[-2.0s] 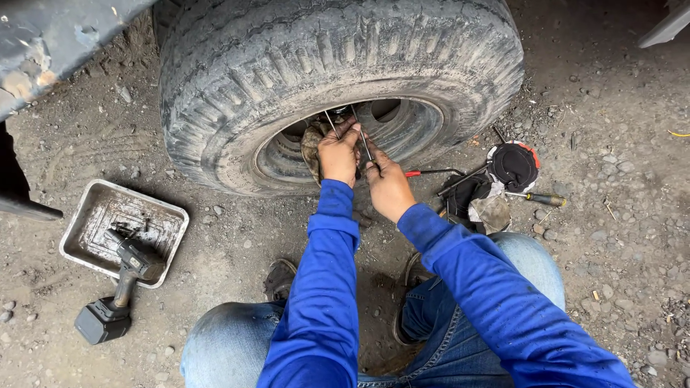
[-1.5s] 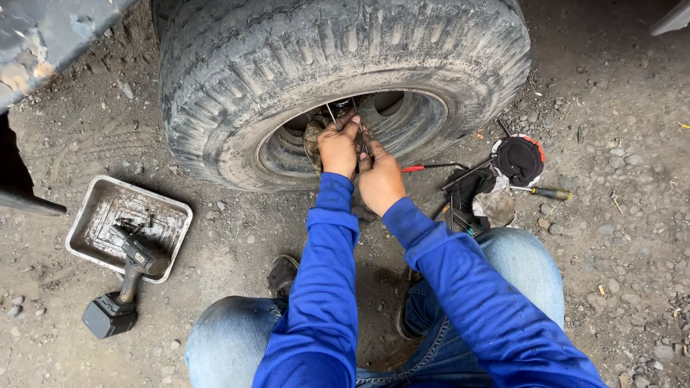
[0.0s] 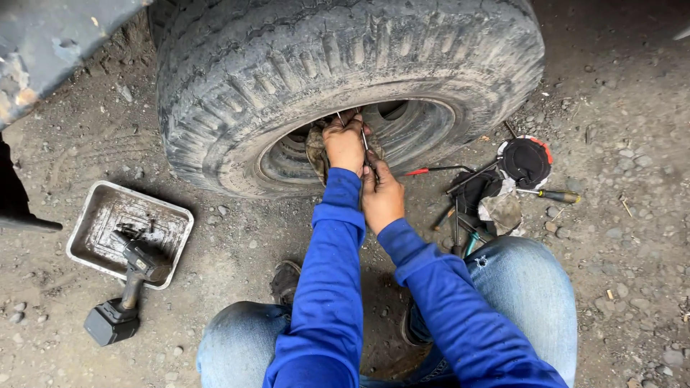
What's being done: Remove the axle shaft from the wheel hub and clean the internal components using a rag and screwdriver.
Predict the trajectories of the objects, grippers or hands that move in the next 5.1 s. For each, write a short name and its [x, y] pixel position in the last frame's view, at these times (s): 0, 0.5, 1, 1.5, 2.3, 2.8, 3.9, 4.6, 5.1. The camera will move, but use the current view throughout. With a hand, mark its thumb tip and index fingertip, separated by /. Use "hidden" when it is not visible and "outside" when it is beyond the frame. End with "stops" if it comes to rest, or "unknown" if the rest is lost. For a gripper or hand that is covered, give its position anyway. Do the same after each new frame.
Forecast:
yellow and black handled screwdriver: [369, 157] [391, 136] [398, 119] [408, 119] [381, 157] [373, 159] [397, 146] [388, 153] [386, 152]
red and black handled screwdriver: [346, 134] [343, 135] [334, 139] [337, 138] [356, 134] [354, 135] [345, 130] [329, 135] [322, 133]
left hand: [360, 116]/[363, 114] [354, 113]/[355, 121] [337, 140]/[332, 129] [341, 131]/[338, 119] [367, 118]/[365, 111] [366, 118]/[363, 112] [348, 123]/[347, 118] [344, 117]/[346, 110] [338, 118]/[342, 114]
right hand: [369, 169]/[368, 156] [388, 143]/[382, 139] [405, 129]/[395, 113] [416, 122]/[411, 119] [383, 173]/[381, 149] [374, 175]/[374, 149] [394, 161]/[387, 145] [389, 165]/[385, 141] [387, 167]/[383, 144]

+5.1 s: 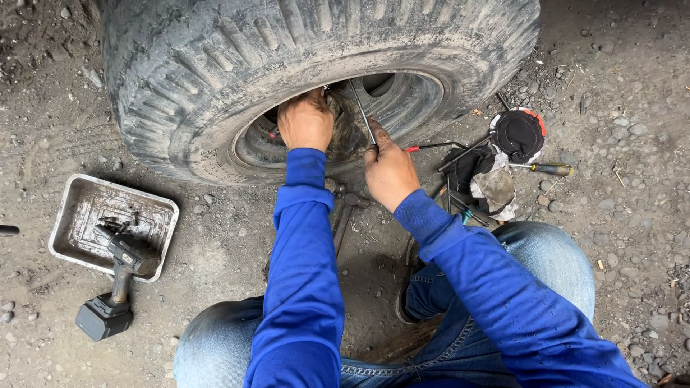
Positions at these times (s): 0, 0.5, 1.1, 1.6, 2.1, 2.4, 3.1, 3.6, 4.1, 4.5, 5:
yellow and black handled screwdriver: [371, 131] [369, 128] [369, 127] [367, 129] [361, 132] [358, 131] [390, 113] [360, 135] [387, 118] [387, 108] [398, 98]
red and black handled screwdriver: [303, 113] [303, 114] [300, 112] [302, 112] [302, 112] [304, 115] [337, 124] [336, 117] [340, 112] [313, 128] [320, 120]
left hand: [318, 96]/[323, 91] [320, 104]/[327, 87] [314, 100]/[324, 90] [314, 99]/[325, 92] [313, 99]/[324, 91] [317, 102]/[325, 94] [347, 102]/[358, 112] [354, 101]/[354, 96] [356, 88]/[360, 91] [323, 112]/[319, 114] [322, 111]/[329, 112]
right hand: [373, 147]/[368, 122] [375, 145]/[366, 117] [375, 146]/[366, 119] [372, 147]/[364, 118] [363, 150]/[358, 122] [364, 149]/[357, 124] [391, 128]/[387, 112] [363, 148]/[361, 133] [381, 126]/[374, 121] [394, 119]/[383, 106] [411, 103]/[402, 95]

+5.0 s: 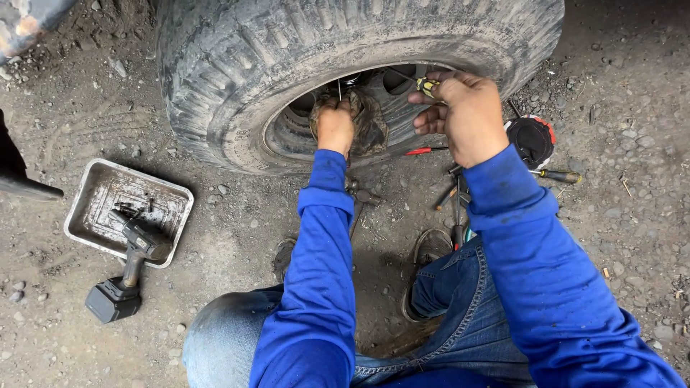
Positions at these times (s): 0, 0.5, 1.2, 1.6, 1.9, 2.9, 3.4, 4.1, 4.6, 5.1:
yellow and black handled screwdriver: [424, 85] [396, 128] [386, 129] [383, 131] [405, 93] [412, 89] [413, 90] [419, 90] stops
red and black handled screwdriver: [340, 111] [360, 106] [355, 107] [355, 108] [340, 118] [331, 125] [340, 126] [335, 117] [332, 117] [328, 116]
left hand: [343, 102]/[349, 104] [371, 87]/[372, 87] [369, 89]/[368, 82] [370, 93]/[369, 82] [350, 101]/[355, 107] [330, 130]/[327, 118] [349, 125]/[350, 110] [337, 116]/[341, 104] [335, 117]/[338, 104] [334, 119]/[331, 113]
right hand: [436, 90]/[427, 83] [397, 142]/[394, 121] [386, 141]/[383, 116] [386, 136]/[378, 116] [401, 100]/[396, 90] [421, 99]/[410, 85] [418, 103]/[407, 83] [429, 101]/[411, 88] stops

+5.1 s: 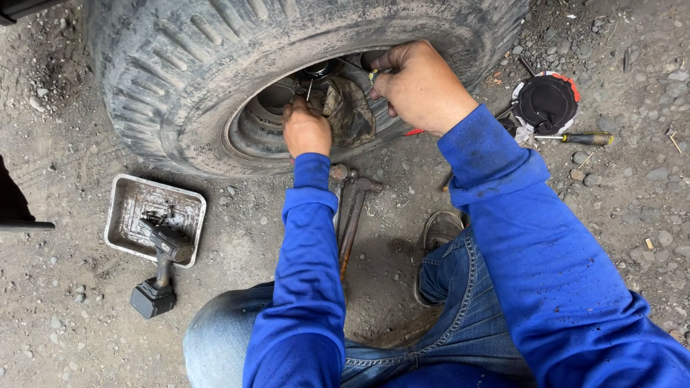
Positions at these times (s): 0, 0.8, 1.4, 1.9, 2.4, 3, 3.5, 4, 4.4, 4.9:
yellow and black handled screwdriver: [373, 74] [354, 119] [356, 115] [348, 119] [361, 80] [361, 87] [367, 80] [370, 119] stops
red and black handled screwdriver: [306, 111] [336, 103] [331, 102] [325, 102] [320, 103] [332, 96] [335, 100] [344, 107] stops
left hand: [312, 113]/[309, 107] [345, 79]/[350, 82] [345, 80]/[345, 76] [343, 84]/[342, 80] [327, 81]/[333, 80] [332, 61]/[334, 68] [338, 62]/[336, 72] [355, 81]/[354, 76] [356, 76]/[354, 70] [359, 83]/[357, 74]
right hand: [384, 86]/[366, 72] [356, 130]/[353, 104] [358, 127]/[351, 101] [351, 134]/[348, 117] [357, 86]/[354, 87] [369, 102]/[368, 82] [369, 89]/[374, 79] [369, 132]/[372, 117] [365, 123]/[363, 102] [359, 119]/[356, 107]

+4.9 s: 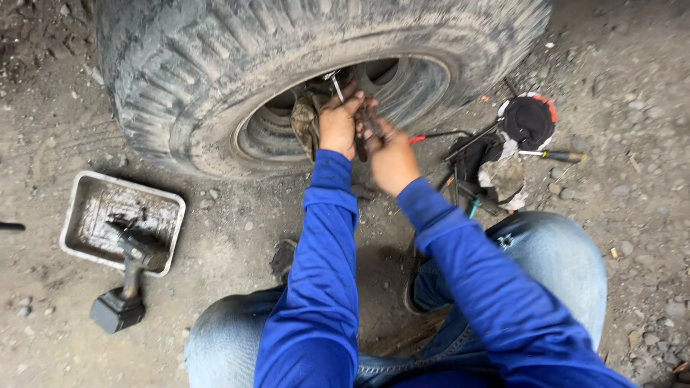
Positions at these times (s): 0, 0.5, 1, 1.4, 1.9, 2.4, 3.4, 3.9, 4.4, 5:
yellow and black handled screwdriver: [374, 129] [398, 103] [369, 124] [380, 120] [413, 108] [372, 127] [404, 105] [394, 122] [387, 120] [383, 123]
left hand: [364, 91]/[361, 81] [354, 100]/[354, 91] [362, 91]/[357, 83] [367, 92]/[360, 81] [372, 81]/[369, 75] [359, 85]/[357, 77] [341, 92]/[352, 99] [362, 86]/[360, 82] [366, 86]/[359, 77] [365, 86]/[362, 73]
right hand: [367, 126]/[363, 115] [401, 112]/[391, 96] [371, 130]/[363, 115] [380, 123]/[376, 113] [418, 121]/[411, 107] [375, 138]/[372, 124] [410, 111]/[404, 105] [400, 124]/[391, 113] [392, 127]/[384, 116] [387, 133]/[381, 115]

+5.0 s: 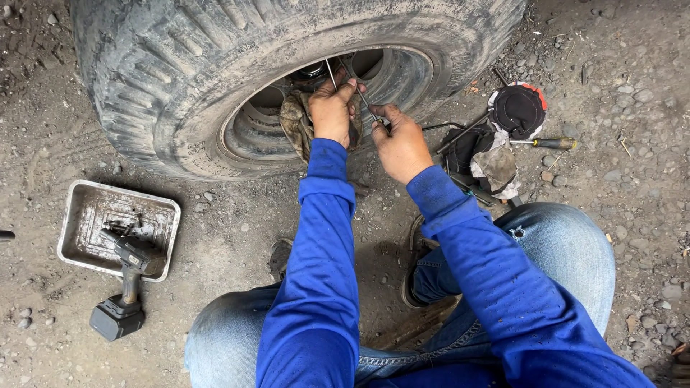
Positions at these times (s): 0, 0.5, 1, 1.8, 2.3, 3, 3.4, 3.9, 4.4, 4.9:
yellow and black handled screwdriver: [373, 116] [369, 120] [367, 119] [363, 121] [390, 100] [367, 119] [379, 106] [380, 82] [387, 91] [380, 111]
red and black handled screwdriver: [339, 96] [337, 97] [336, 97] [335, 98] [349, 96] [338, 98] [344, 97] [334, 101] [322, 122] [341, 97]
left hand: [354, 80]/[351, 68] [352, 84]/[346, 74] [353, 84]/[346, 75] [350, 85]/[346, 75] [357, 78]/[360, 84] [345, 77]/[340, 66] [353, 71]/[349, 63] [347, 83]/[347, 80] [333, 106]/[333, 99] [353, 79]/[349, 74]
right hand: [377, 127]/[371, 109] [374, 126]/[366, 114] [373, 127]/[365, 114] [365, 127]/[360, 116] [390, 109]/[385, 97] [367, 127]/[364, 112] [377, 113]/[370, 106] [382, 89]/[377, 88] [392, 104]/[384, 93] [379, 117]/[373, 102]

